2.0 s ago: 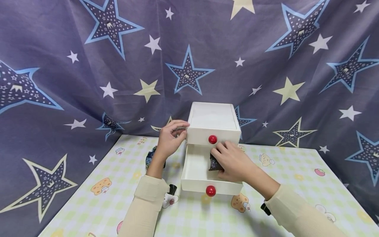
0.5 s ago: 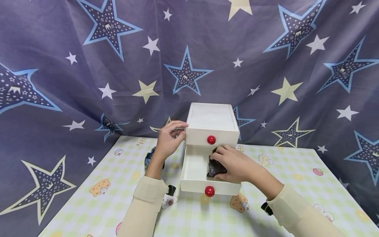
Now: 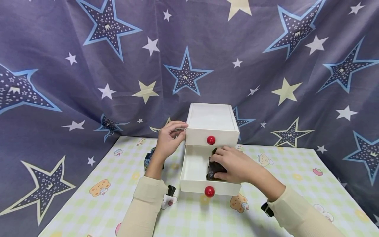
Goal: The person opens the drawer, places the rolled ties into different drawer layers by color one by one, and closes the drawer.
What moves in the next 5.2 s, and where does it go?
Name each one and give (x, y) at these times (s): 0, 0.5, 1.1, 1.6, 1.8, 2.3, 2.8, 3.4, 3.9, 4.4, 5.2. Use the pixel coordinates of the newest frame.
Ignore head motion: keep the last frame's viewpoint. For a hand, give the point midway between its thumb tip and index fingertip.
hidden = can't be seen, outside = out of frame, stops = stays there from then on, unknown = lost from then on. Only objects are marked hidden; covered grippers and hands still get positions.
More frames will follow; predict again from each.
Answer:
brown floral rolled tie: (217, 170) (216, 169) (219, 166) (219, 166) (219, 166) (219, 166) (219, 166) (220, 167) (220, 167) (220, 165) (219, 161)
right hand: (208, 169) (205, 167) (199, 179) (198, 191) (198, 193) (196, 194) (198, 194) (200, 193) (200, 191) (200, 188) (200, 181)

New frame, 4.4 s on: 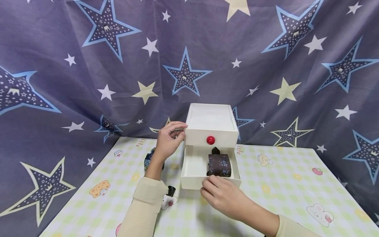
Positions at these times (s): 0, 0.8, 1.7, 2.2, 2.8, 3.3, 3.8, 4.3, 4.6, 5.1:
brown floral rolled tie: (219, 165) (219, 161) (219, 157) (219, 155) (219, 153) (218, 152) (218, 151) (218, 150) hidden hidden
white drawer with red knob: (210, 172) (210, 169) (210, 165) (210, 164) (210, 162) (210, 160) (210, 159) (210, 158) stops
right hand: (200, 189) (199, 182) (199, 176) (200, 174) (200, 170) (200, 167) (200, 164) (201, 161) stops

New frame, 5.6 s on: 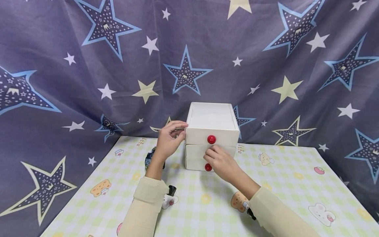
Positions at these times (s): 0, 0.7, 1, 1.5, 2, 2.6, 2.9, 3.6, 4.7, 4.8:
right hand: (202, 156) (202, 157) (202, 157) (208, 153) (215, 142) (227, 132) (231, 130) stops

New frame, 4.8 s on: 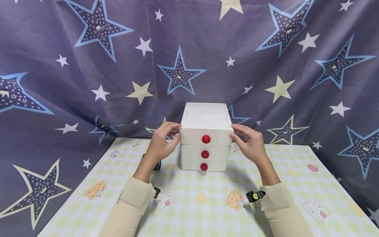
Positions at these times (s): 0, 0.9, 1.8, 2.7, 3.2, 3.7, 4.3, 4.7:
left hand: (175, 130) (191, 165) (199, 170) (201, 171) (201, 170) (202, 171) (202, 174) (202, 176)

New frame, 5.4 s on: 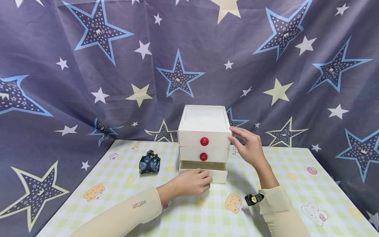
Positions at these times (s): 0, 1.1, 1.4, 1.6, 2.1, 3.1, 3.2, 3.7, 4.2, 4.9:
white drawer with red knob: (203, 172) (203, 177) (203, 177) (203, 177) (203, 177) (203, 179) (203, 179) (203, 181) (204, 183) (204, 186)
left hand: (201, 182) (202, 190) (201, 190) (201, 190) (202, 190) (201, 194) (201, 194) (202, 198) (203, 202) (203, 207)

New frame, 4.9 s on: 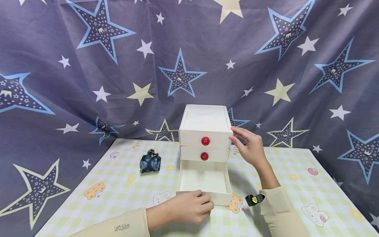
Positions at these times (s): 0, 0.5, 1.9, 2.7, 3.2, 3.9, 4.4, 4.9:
blue patterned rolled tie: (150, 163) (150, 163) (150, 163) (150, 163) (150, 163) (154, 162) (155, 161) (156, 157)
left hand: (203, 207) (203, 209) (195, 192) (171, 173) (156, 163) (152, 161) (151, 159) (153, 156)

